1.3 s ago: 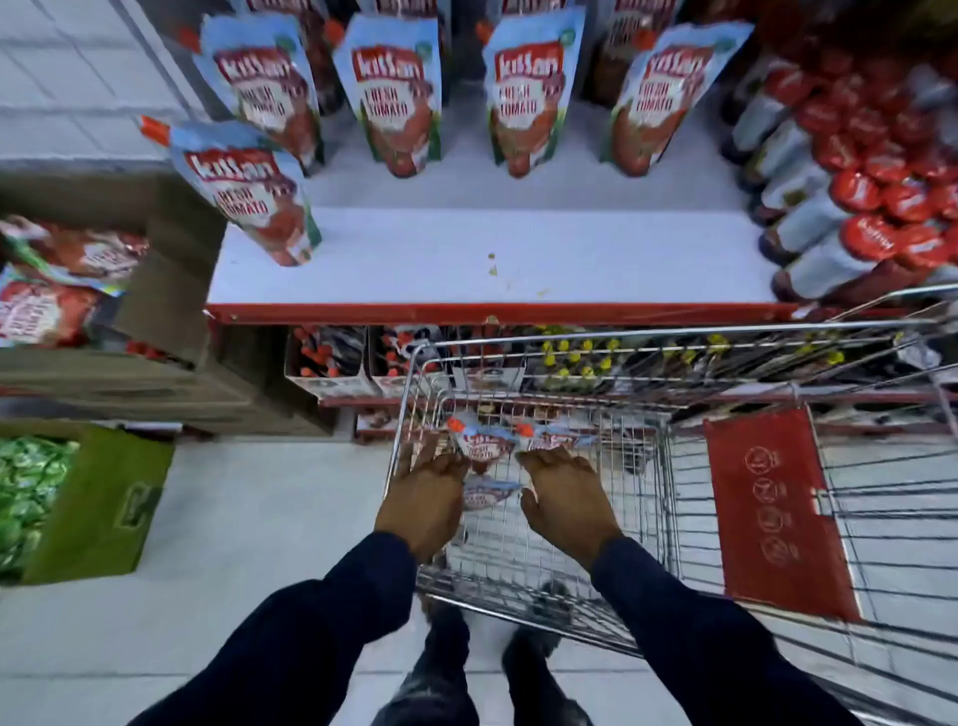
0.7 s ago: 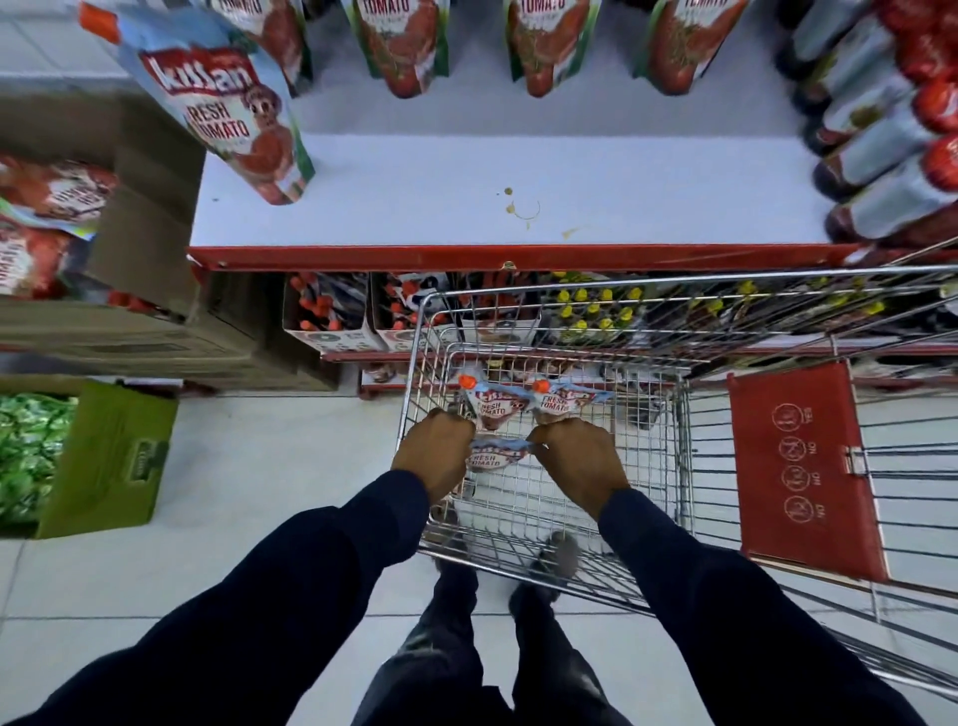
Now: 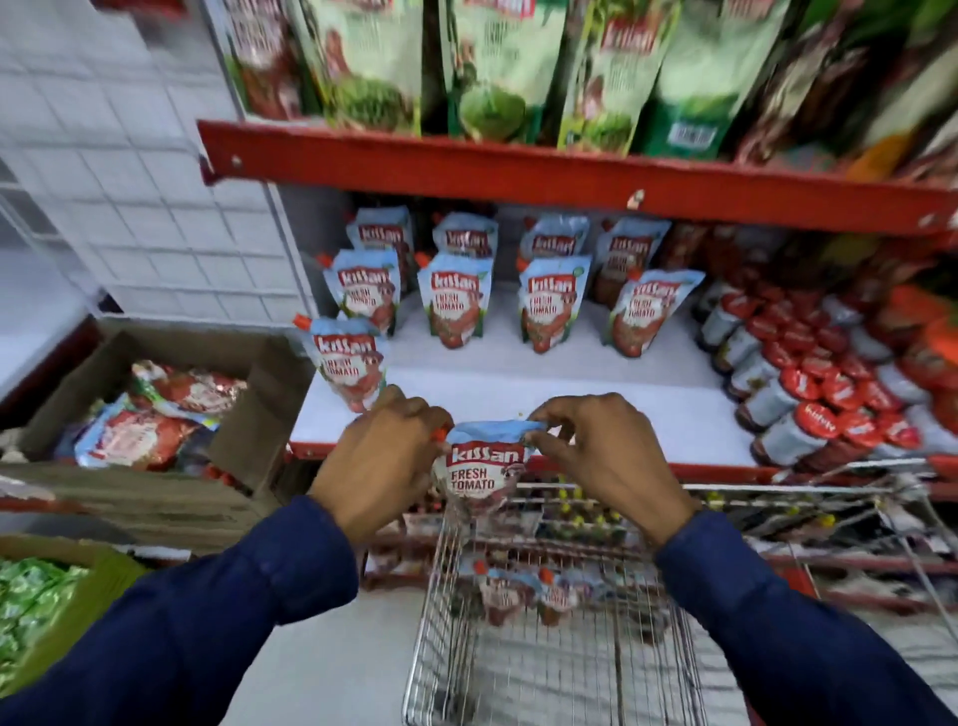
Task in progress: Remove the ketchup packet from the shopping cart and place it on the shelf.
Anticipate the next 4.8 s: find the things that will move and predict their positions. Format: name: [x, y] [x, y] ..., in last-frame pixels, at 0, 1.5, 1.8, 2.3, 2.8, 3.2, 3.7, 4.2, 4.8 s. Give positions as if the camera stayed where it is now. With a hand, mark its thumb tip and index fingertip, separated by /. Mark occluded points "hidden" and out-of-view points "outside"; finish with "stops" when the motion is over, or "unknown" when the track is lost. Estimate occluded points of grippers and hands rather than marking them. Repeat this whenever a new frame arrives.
blue Kissan ketchup pouch: [484, 467] [448, 374] [446, 366] stops
blue Kissan ketchup pouch: [503, 593] [503, 593] [503, 593] [503, 593] [509, 593] [512, 597] [566, 528] [590, 397] [564, 378]
left hand: [437, 443]/[447, 421] [427, 351]/[432, 309] [437, 436]/[461, 368] [466, 579]/[496, 541] [463, 576]/[484, 575] [470, 577]/[486, 578] [521, 509]/[539, 488] [544, 361]/[545, 366] [524, 339]/[529, 340]
right hand: [529, 432]/[530, 423] [480, 348]/[485, 319] [513, 444]/[515, 371] [546, 591]/[541, 557] [537, 585]/[537, 584] [551, 583]/[544, 591] [619, 495]/[612, 493] [644, 351]/[638, 353] [616, 332]/[607, 334]

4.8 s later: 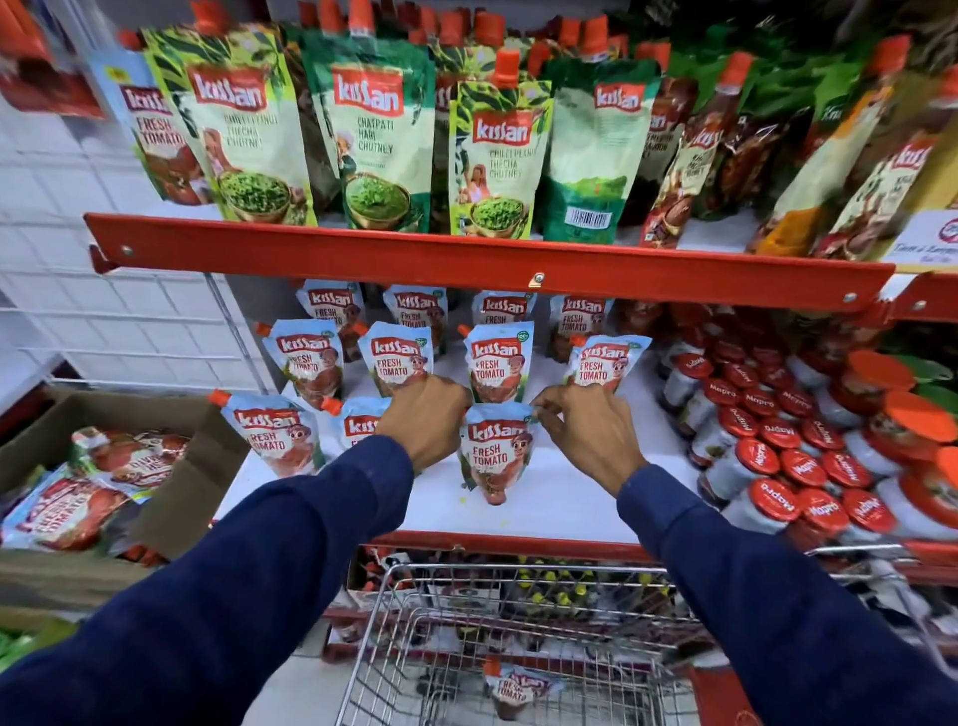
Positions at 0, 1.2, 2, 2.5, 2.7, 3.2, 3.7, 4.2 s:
blue Kissan ketchup pouch: [516, 689] [516, 689] [516, 689] [521, 685] [520, 685] [554, 661] [615, 524] [620, 462]
left hand: [447, 411]/[455, 410] [471, 430]/[476, 394] [470, 660]/[483, 585] [485, 682]/[496, 667] [473, 672]/[495, 672] [487, 648]/[537, 621] [562, 483]/[596, 471] [575, 427]/[602, 414]
right hand: [544, 403]/[537, 404] [538, 420]/[537, 399] [543, 651]/[547, 578] [568, 689]/[550, 658] [569, 678]/[552, 674] [620, 635]/[603, 626] [688, 474]/[667, 469] [688, 417]/[664, 417]

